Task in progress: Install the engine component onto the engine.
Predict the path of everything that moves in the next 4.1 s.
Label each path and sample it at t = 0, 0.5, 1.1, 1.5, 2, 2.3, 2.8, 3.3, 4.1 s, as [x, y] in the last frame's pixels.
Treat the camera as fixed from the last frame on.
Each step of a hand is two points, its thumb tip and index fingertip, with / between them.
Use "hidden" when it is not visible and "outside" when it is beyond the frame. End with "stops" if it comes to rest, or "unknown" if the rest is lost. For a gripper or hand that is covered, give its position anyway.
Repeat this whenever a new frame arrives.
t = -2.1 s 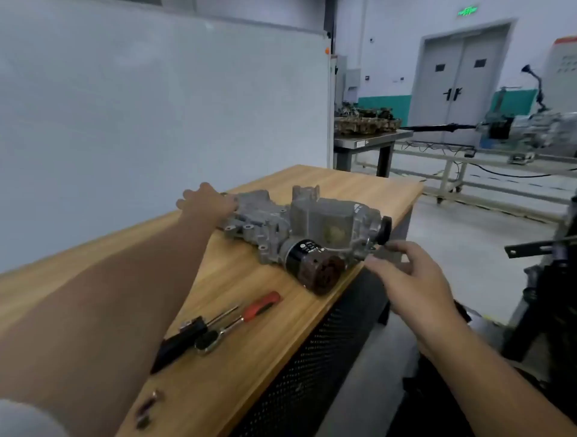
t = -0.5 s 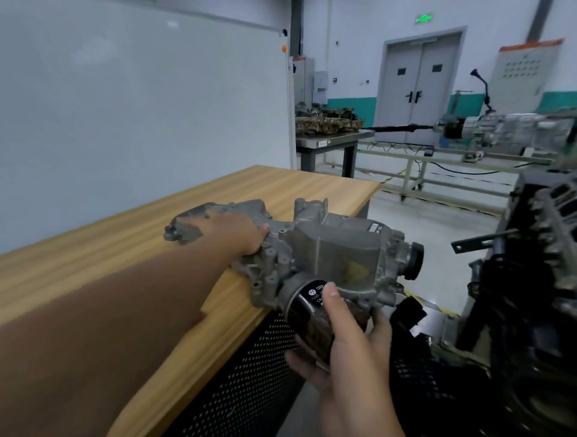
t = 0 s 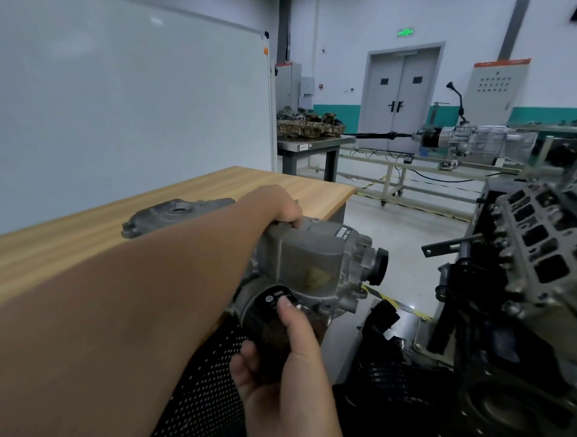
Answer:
grey metal engine cover with black oil filter: [292, 239] [331, 220] hidden hidden outside outside outside outside outside

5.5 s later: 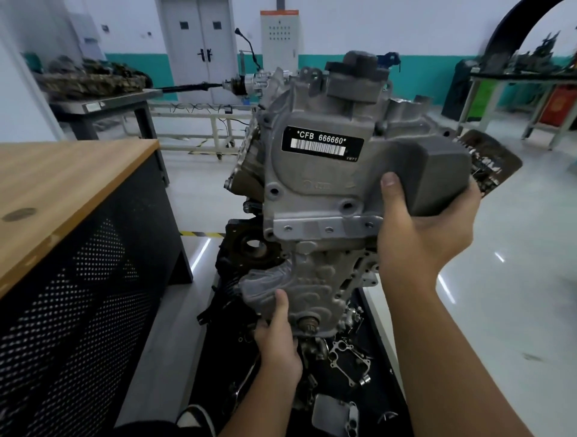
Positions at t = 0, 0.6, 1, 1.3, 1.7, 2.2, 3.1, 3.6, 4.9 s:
grey metal engine cover with black oil filter: [343, 198] [340, 198] [340, 201] [341, 200] [356, 193] [351, 193] [343, 202] [340, 195] [357, 194]
left hand: [283, 287]/[280, 304] [283, 284]/[282, 305] [282, 287]/[280, 310] [277, 279]/[257, 283] [317, 114]/[279, 66] [319, 81]/[318, 72] [313, 80]/[314, 91] [312, 72]/[310, 97] [322, 74]/[315, 88]
right hand: [392, 175]/[451, 162] [389, 170]/[447, 162] [387, 170]/[446, 162] [390, 169]/[451, 152] [397, 179]/[458, 165] [391, 172]/[450, 161] [346, 293]/[310, 310] [342, 292]/[317, 298] [409, 136]/[492, 98]

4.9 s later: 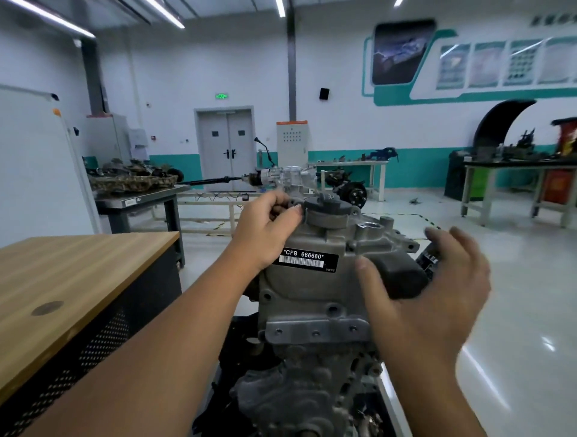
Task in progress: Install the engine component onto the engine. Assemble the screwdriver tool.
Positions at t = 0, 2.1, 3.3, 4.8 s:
grey metal engine cover with black oil filter: [332, 306] [287, 313] hidden hidden
left hand: [302, 208]/[300, 213] [97, 229]/[102, 222] outside outside
right hand: [369, 259]/[428, 231] [254, 291]/[283, 266] outside outside

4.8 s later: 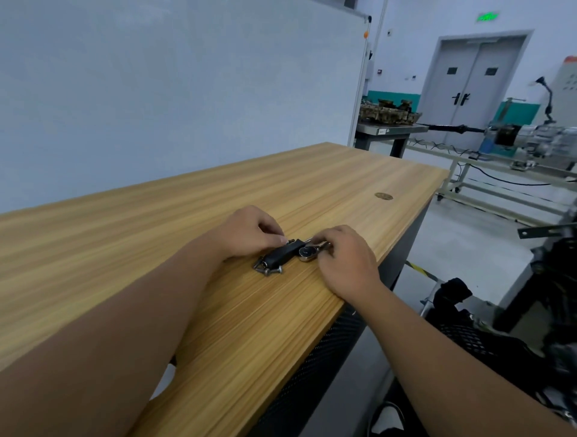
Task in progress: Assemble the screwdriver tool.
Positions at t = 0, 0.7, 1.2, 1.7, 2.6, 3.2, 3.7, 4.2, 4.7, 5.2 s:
black-handled screwdriver: [284, 253] [284, 253] [287, 253] [290, 246] [326, 257] [333, 264] [322, 264] [179, 257] [192, 265] [186, 261]
small chrome socket bit: hidden [273, 206] hidden hidden [336, 190] [341, 196] [326, 191] hidden hidden hidden
handful of small silver screws: [269, 269] [269, 269] [269, 269] [269, 269] [269, 269] [269, 269] [269, 269] [269, 269] [288, 264] [306, 258]
left hand: [286, 240]/[286, 242] [274, 205]/[277, 208] [298, 240]/[292, 238] [291, 232]/[285, 238] [336, 177]/[344, 179] [344, 190]/[351, 193] [328, 186]/[334, 196] [206, 209]/[205, 221] [221, 221]/[212, 222] [229, 204]/[232, 208]
right hand: [323, 249]/[308, 239] [312, 240]/[314, 229] [336, 245]/[334, 243] [330, 250]/[325, 246] [327, 207]/[304, 229] [329, 209]/[308, 234] [332, 233]/[330, 238] [292, 239]/[297, 232] [235, 259]/[260, 264] [263, 239]/[278, 262]

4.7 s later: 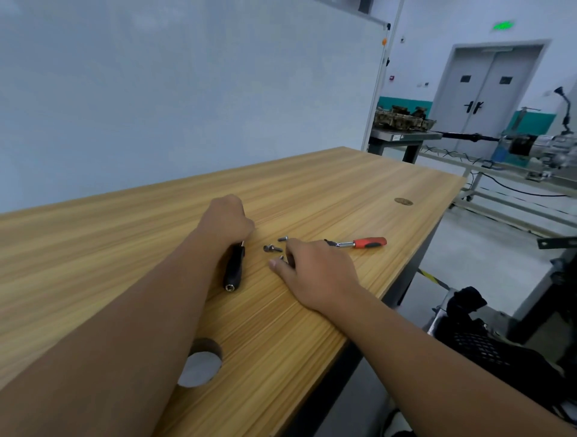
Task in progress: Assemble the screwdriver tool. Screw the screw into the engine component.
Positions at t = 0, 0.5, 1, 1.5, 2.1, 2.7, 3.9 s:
black-handled screwdriver: [235, 259] [244, 254] [244, 254] [240, 266] [235, 278] [237, 267] hidden
handful of small silver screws: [313, 268] [334, 261] [353, 254] hidden hidden [367, 266] hidden
left hand: [250, 220]/[240, 221] [260, 203]/[262, 207] [293, 237]/[286, 233] [302, 230]/[290, 243] [244, 232]/[248, 236] [252, 221]/[251, 227] outside
right hand: [269, 256]/[292, 262] [295, 238]/[310, 261] [352, 228]/[349, 238] [312, 254]/[303, 256] [315, 241]/[306, 238] [353, 253]/[344, 245] outside

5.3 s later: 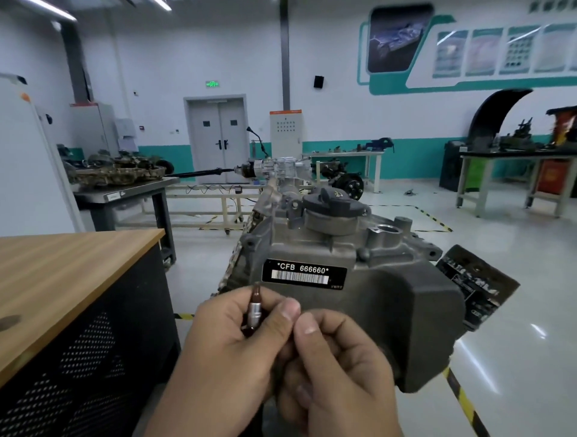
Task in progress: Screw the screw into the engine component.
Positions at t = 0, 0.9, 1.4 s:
left hand: [303, 302]/[296, 318] [347, 275]/[295, 198] [344, 265]/[297, 207]
right hand: [299, 322]/[292, 339] [393, 174]/[394, 173] [364, 222]/[364, 215]

